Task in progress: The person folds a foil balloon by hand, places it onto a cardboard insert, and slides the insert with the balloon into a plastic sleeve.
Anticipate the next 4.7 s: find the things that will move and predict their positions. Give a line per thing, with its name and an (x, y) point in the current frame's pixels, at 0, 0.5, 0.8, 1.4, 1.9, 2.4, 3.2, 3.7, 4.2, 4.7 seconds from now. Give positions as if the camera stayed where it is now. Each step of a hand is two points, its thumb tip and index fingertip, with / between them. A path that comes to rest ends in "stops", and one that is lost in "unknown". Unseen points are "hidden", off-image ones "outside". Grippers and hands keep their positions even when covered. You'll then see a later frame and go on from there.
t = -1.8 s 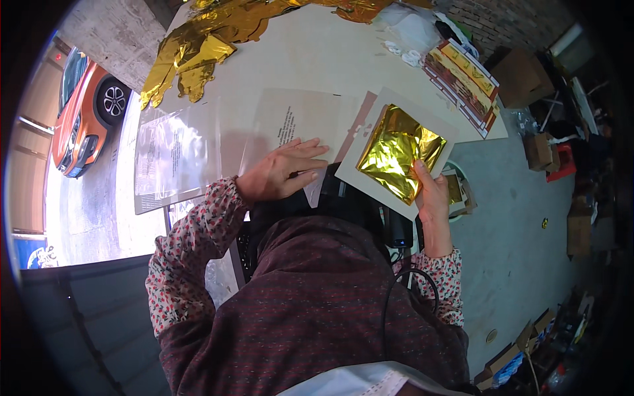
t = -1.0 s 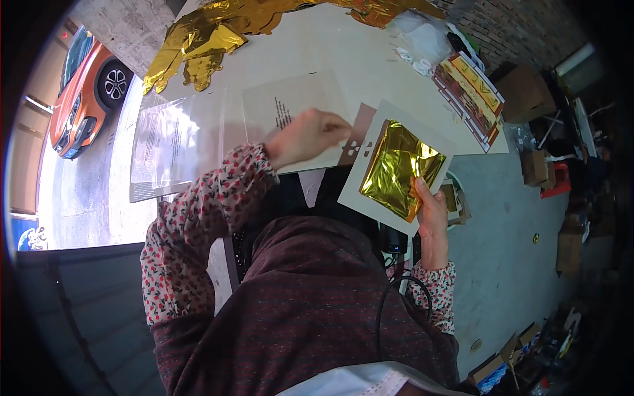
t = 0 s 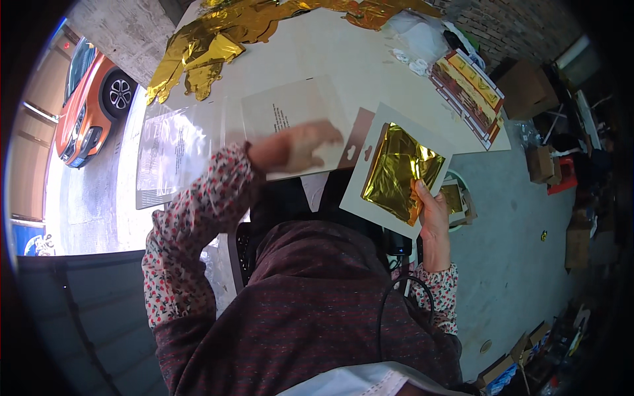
cardboard insert with folded gold foil balloon: (398, 171) (408, 165) (423, 157) (427, 130) (411, 152) (394, 163) (388, 168) (384, 165) (383, 162) (378, 164)
clear plastic sleeve with printed warning: (297, 123) (305, 134) (309, 157) (308, 160) (316, 158) (315, 148) (306, 144) (302, 142) (298, 141) (293, 146)
left hand: (318, 161)/(330, 140) (313, 104)/(313, 96) (323, 118)/(324, 112) (334, 146)/(337, 138) (347, 131)/(344, 126) (357, 110)/(351, 112) (350, 107)/(343, 111) (351, 105)/(352, 108) (344, 97)/(344, 100) (340, 102)/(338, 106)
right hand: (419, 182)/(416, 176) (428, 177)/(425, 170) (441, 173)/(440, 164) (446, 147)/(444, 141) (430, 165)/(426, 161) (411, 175)/(408, 170) (406, 176)/(402, 173) (401, 172)/(400, 170) (401, 170)/(398, 168) (396, 171)/(393, 166)

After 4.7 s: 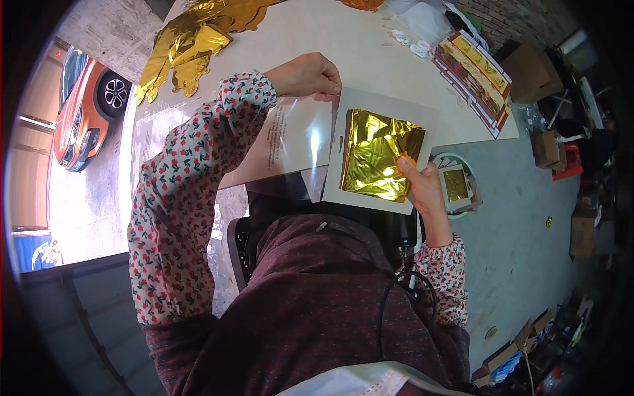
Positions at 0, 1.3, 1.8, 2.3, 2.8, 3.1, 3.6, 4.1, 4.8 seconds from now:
clear plastic sleeve with printed warning: (288, 139) (284, 138) (282, 140) (281, 138) (281, 139) (281, 136) (281, 136) (283, 137) (271, 139)
left hand: (338, 89)/(335, 93) (333, 90)/(332, 87) (329, 87)/(324, 90) (334, 82)/(330, 81) (329, 88)/(333, 86) (323, 89)/(329, 78) (326, 91)/(329, 85) (337, 91)/(335, 94) (328, 104)/(342, 76)

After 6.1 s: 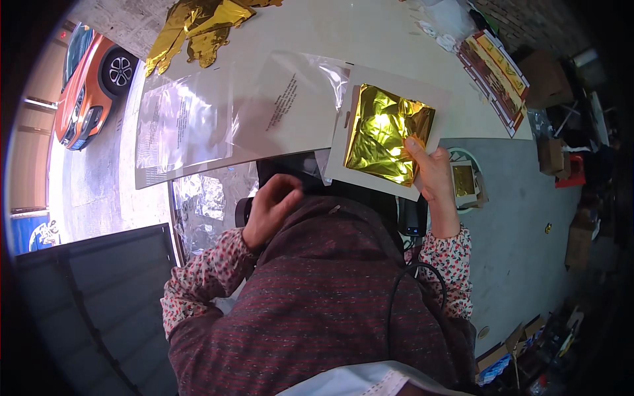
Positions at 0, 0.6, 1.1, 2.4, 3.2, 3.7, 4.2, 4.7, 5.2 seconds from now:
cardboard insert with folded gold foil balloon: (387, 133) (391, 136) (391, 137) (390, 139) (388, 143) (385, 143) (379, 142) (379, 139) (376, 137)
clear plastic sleeve with printed warning: (294, 107) (297, 113) (293, 113) (304, 120) (296, 124) (294, 126) (288, 132) (289, 127) (288, 126)
left hand: (297, 190)/(300, 175) (319, 170)/(326, 170) (316, 176)/(329, 173) (339, 165)/(355, 166) (335, 171)/(347, 159) (308, 128)/(315, 111) (322, 85)/(320, 76) (330, 71)/(331, 72) (338, 71)/(342, 69)
right hand: (409, 141)/(405, 136) (411, 144)/(407, 139) (410, 145)/(405, 141) (410, 148)/(404, 143) (407, 148)/(403, 149) (402, 146)/(399, 150) (399, 147)/(397, 148) stops

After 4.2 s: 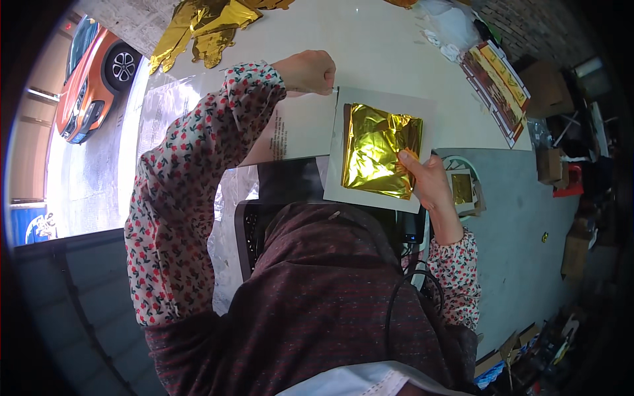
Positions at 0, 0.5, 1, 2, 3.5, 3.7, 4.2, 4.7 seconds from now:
clear plastic sleeve with printed warning: (291, 137) (292, 132) (292, 131) (303, 131) (304, 138) stops
left hand: (326, 92)/(324, 83) (334, 77)/(335, 79) (342, 78)/(346, 76) (356, 89)/(352, 85) (336, 150)/(345, 146) (339, 143)/(350, 142) (334, 141)/(346, 140) (338, 117)/(345, 112)
right hand: (400, 154)/(398, 155) (400, 151)/(397, 150) (400, 145)/(400, 151) (405, 149)/(405, 152) (407, 156)/(408, 167) (405, 149)/(404, 161) (398, 143)/(399, 151) (392, 143)/(402, 151)

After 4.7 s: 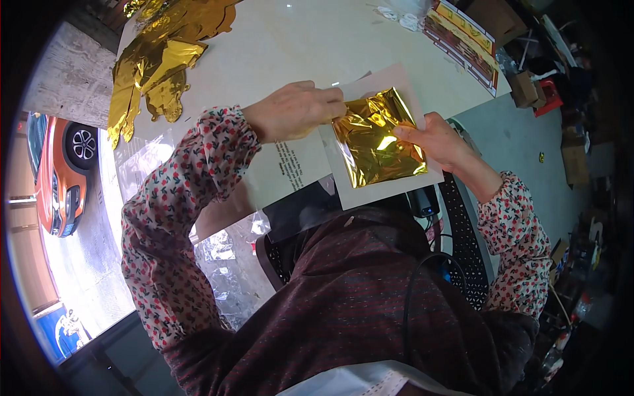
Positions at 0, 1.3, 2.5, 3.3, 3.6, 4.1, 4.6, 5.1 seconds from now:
cardboard insert with folded gold foil balloon: (378, 137) (366, 133) (373, 122) (364, 129) (365, 127) (369, 131) (380, 117) (380, 120)
clear plastic sleeve with printed warning: (299, 156) (297, 137) (322, 106) (320, 118) (314, 120) (335, 124) (344, 100) (348, 103)
left hand: (330, 123)/(335, 116) (344, 175)/(332, 103) (384, 154)/(378, 86) (364, 88)/(351, 54) (353, 73)/(344, 68) (376, 77)/(369, 72) (367, 116)/(376, 66) (383, 145)/(382, 93)
right hand: (392, 131)/(401, 135) (383, 129)/(380, 132) (393, 119)/(383, 122) (390, 125)/(382, 128) (388, 124)/(379, 131) (390, 130)/(380, 133) (403, 119)/(394, 120) (396, 119)/(387, 122)

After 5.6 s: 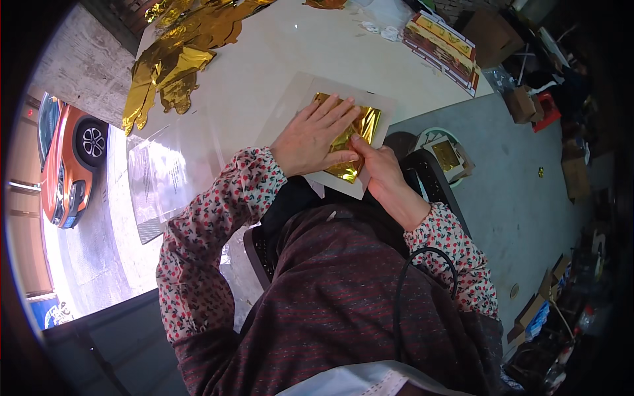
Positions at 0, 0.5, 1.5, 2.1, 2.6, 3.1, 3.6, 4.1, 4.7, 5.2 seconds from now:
cardboard insert with folded gold foil balloon: (341, 137) (340, 139) (334, 136) (321, 135) (308, 132) (295, 129) (269, 142) (271, 171) (265, 168) (260, 165)
clear plastic sleeve with printed warning: (314, 126) (313, 125) (310, 124) (319, 132) (307, 130) (295, 129) (268, 142) (271, 171) (266, 168) (261, 165)
right hand: (355, 135)/(349, 138) (353, 136)/(348, 142) (363, 146)/(358, 150) (352, 147)/(350, 151) (352, 146)/(348, 148) (347, 107)/(337, 89) (318, 134)/(309, 99) (256, 162)/(234, 130) (379, 22)/(380, 14) (394, 10)/(398, 11)

